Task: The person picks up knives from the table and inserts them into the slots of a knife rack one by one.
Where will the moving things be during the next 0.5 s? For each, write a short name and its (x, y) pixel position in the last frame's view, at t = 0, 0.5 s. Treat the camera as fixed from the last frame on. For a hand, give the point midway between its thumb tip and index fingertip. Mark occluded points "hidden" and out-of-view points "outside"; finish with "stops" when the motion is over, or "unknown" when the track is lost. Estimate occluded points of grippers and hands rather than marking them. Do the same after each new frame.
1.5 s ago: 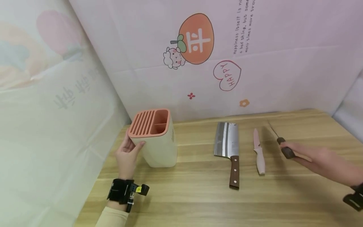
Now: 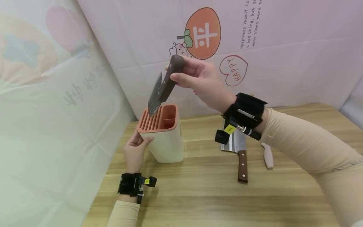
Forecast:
black cleaver with dark handle: (162, 90) (148, 90)
right hand: (173, 71) (148, 69)

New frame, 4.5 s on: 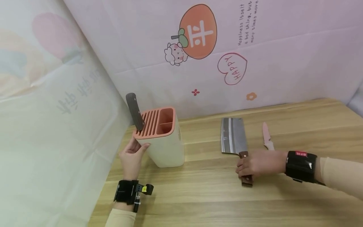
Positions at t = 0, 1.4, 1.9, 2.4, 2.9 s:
steel cleaver with brown wooden handle: (237, 145) (233, 136) (230, 124) (224, 97) (207, 83)
right hand: (248, 177) (247, 153) (247, 122) (254, 79) (239, 57)

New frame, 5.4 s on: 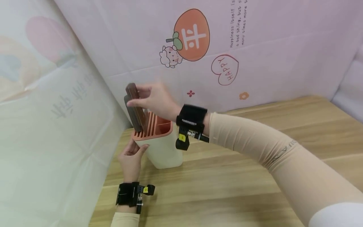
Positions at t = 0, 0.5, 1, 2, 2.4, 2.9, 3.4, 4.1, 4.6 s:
steel cleaver with brown wooden handle: (138, 108) (137, 117) (138, 114) stops
small pink paring knife: hidden (263, 126) (263, 126) (264, 140) (264, 140) (247, 130) (231, 120) (204, 94) (180, 106)
right hand: (131, 97) (138, 112) (189, 120) (267, 164) (270, 160) (256, 144) (239, 121) (228, 73) (192, 86)

